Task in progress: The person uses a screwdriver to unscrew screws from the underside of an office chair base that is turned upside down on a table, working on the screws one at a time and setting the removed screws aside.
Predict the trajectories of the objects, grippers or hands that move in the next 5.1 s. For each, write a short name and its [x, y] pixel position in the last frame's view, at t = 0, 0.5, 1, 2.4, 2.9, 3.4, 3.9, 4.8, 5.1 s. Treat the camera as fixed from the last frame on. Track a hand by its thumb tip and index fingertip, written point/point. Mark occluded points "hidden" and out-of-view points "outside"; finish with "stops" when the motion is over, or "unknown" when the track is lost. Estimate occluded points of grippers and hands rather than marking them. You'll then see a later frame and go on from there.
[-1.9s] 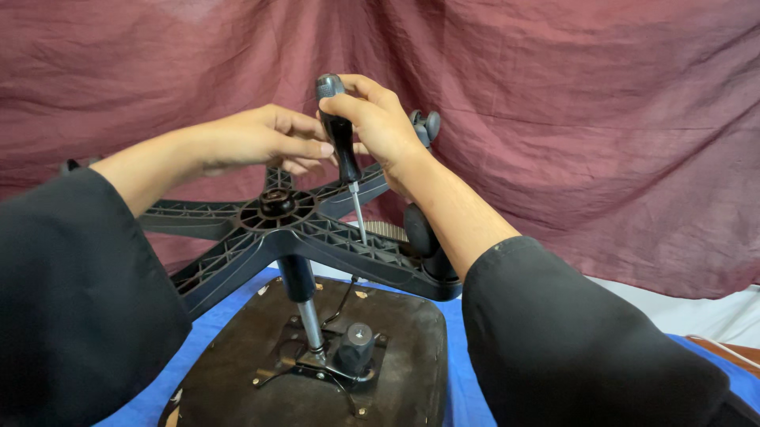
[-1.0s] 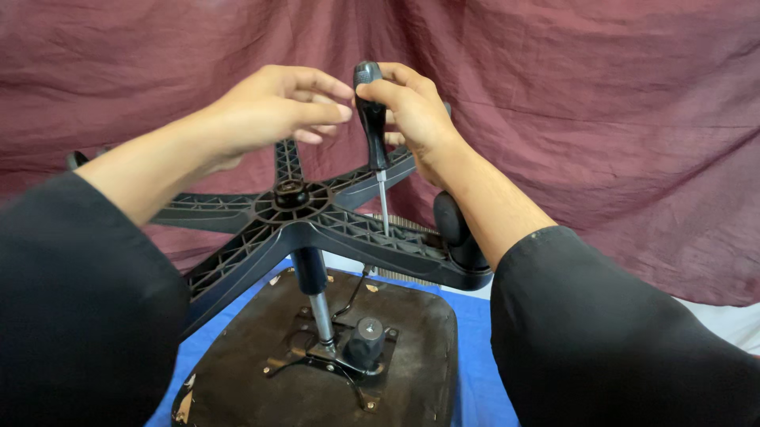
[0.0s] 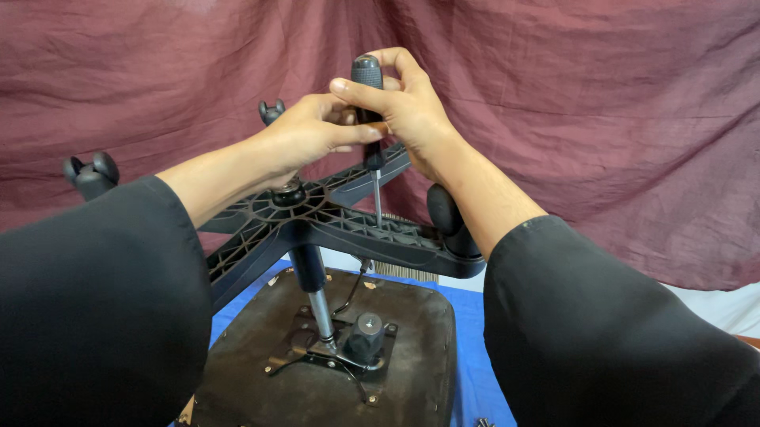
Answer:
black-handled screwdriver: [372, 139] [365, 139] [357, 135] stops
left hand: [374, 132]/[380, 121] [366, 125]/[366, 104] [360, 128]/[364, 108] [347, 119]/[347, 97] [345, 118]/[348, 99] [347, 123]/[355, 102] [348, 123]/[357, 110] [348, 119]/[357, 111] [346, 114]/[353, 103]
right hand: [342, 84]/[356, 72] [355, 50]/[342, 68] [329, 82]/[343, 67] [358, 65]/[347, 43] [342, 79]/[345, 40] [334, 81]/[346, 48] [325, 87]/[349, 49] [342, 81]/[339, 45] [342, 76]/[335, 50]

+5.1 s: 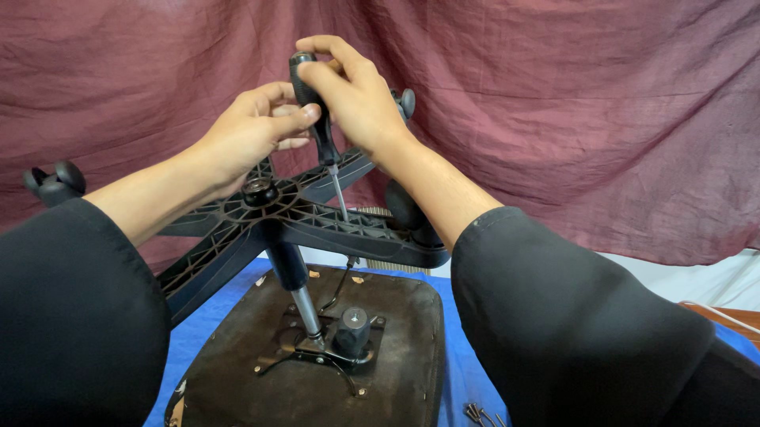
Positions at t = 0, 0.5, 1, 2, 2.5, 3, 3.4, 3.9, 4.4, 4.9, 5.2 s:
black-handled screwdriver: [323, 134] [326, 134] [326, 135] [329, 133] [332, 134] [332, 135] [326, 134] [324, 135] [325, 135] [325, 133] [303, 122]
left hand: [312, 112]/[320, 101] [318, 117]/[300, 93] [321, 118]/[308, 96] [325, 111]/[327, 88] [319, 117]/[318, 94] [328, 125]/[329, 92] [327, 120]/[328, 100] [329, 122]/[329, 99] [328, 128]/[327, 99] [329, 136]/[327, 107] [299, 109]/[296, 80]
right hand: [304, 73]/[297, 46] [324, 59]/[308, 56] [325, 64]/[300, 42] [318, 56]/[301, 56] [320, 53]/[307, 83] [310, 69]/[312, 76] [312, 82]/[314, 75] [309, 82]/[311, 74] [308, 86]/[313, 75] [296, 95]/[305, 89] [298, 87]/[284, 71]

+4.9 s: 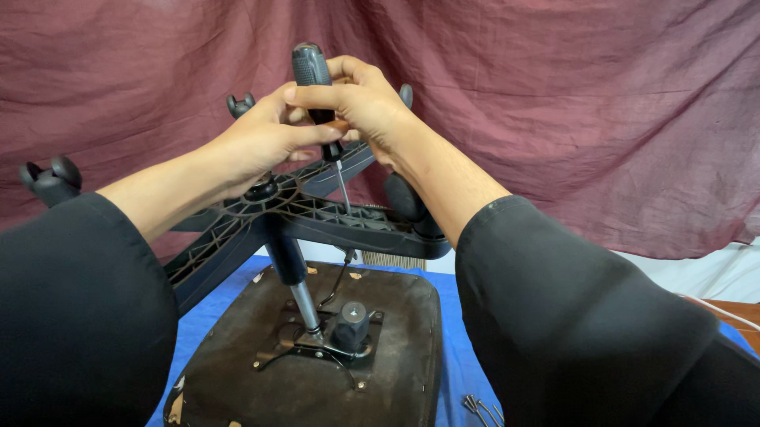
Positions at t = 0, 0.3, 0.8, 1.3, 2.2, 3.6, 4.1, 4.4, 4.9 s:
black-handled screwdriver: [327, 127] [304, 115] [251, 96] [273, 140] [280, 140] [267, 143] [264, 133] [261, 132] [268, 133]
left hand: [331, 130]/[328, 101] [301, 102]/[297, 74] [253, 87]/[241, 59] [274, 129]/[270, 106] [279, 132]/[277, 116] [274, 141]/[266, 121] [259, 125]/[251, 102] [261, 119]/[255, 96] [264, 115]/[265, 90]
right hand: [298, 88]/[306, 83] [301, 80]/[286, 64] [253, 73]/[242, 56] [267, 106]/[252, 71] [264, 109]/[268, 71] [249, 98]/[247, 74] [248, 96]/[244, 68] [246, 91]/[238, 61] [248, 95]/[248, 66]

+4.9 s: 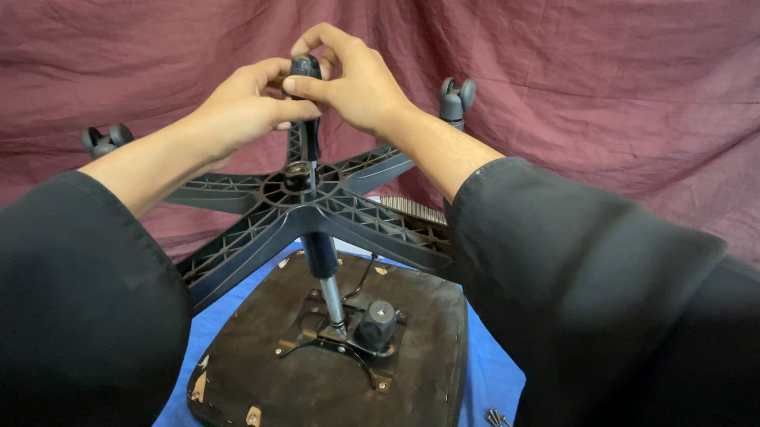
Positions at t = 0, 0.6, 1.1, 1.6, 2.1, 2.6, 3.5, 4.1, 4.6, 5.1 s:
left hand: [307, 108]/[310, 82] [302, 111]/[291, 66] [306, 116]/[299, 69] [306, 113]/[301, 73] [303, 112]/[303, 77] [303, 113]/[300, 81] [303, 113]/[300, 82] [306, 119]/[302, 85] [300, 130]/[300, 86] [300, 138]/[296, 99]
right hand: [293, 86]/[295, 55] [286, 85]/[291, 52] [283, 87]/[297, 47] [284, 88]/[288, 56] [283, 89]/[288, 51] [287, 83]/[285, 42] [298, 75]/[296, 53] [299, 75]/[296, 47] [291, 87]/[295, 70] [289, 91]/[281, 67]

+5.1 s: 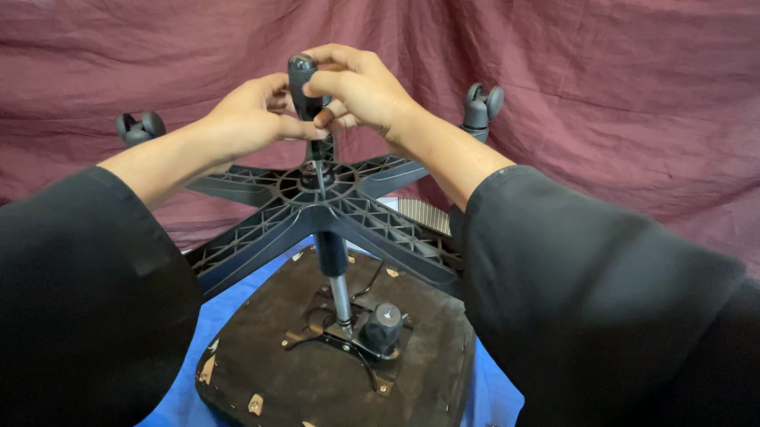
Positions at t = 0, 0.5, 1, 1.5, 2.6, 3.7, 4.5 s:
black-handled screwdriver: [312, 127] [328, 123] [320, 122] [318, 121] [322, 121] [325, 122] [316, 122]
right hand: [310, 89]/[303, 65] [305, 84]/[326, 59] [314, 90]/[306, 48] [310, 96]/[306, 47] [307, 104]/[313, 60] [309, 96]/[311, 50] [302, 101]/[309, 60]

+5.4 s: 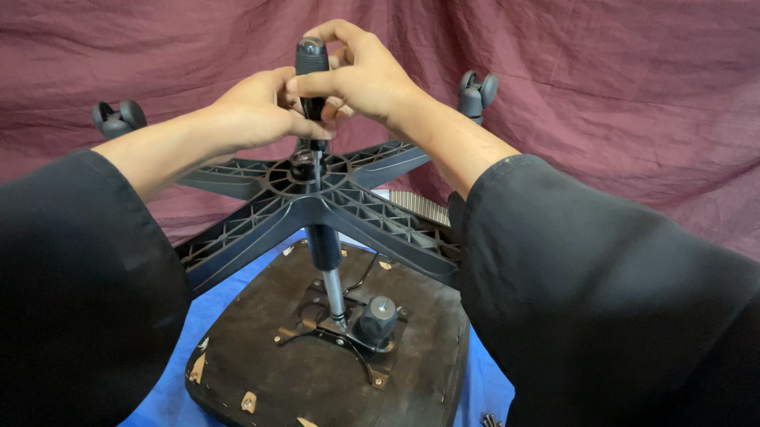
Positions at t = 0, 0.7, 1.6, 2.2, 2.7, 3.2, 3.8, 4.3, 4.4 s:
left hand: [322, 136]/[324, 101] [323, 137]/[323, 104] [323, 137]/[324, 109] [322, 127]/[322, 91] [322, 129]/[318, 84] stops
right hand: [301, 88]/[307, 44] [306, 85]/[310, 56] [307, 81]/[315, 51] [317, 83]/[314, 56] [310, 85]/[314, 57] [309, 94]/[315, 66] [320, 90]/[317, 65] [310, 97]/[318, 73] [307, 100]/[317, 79]

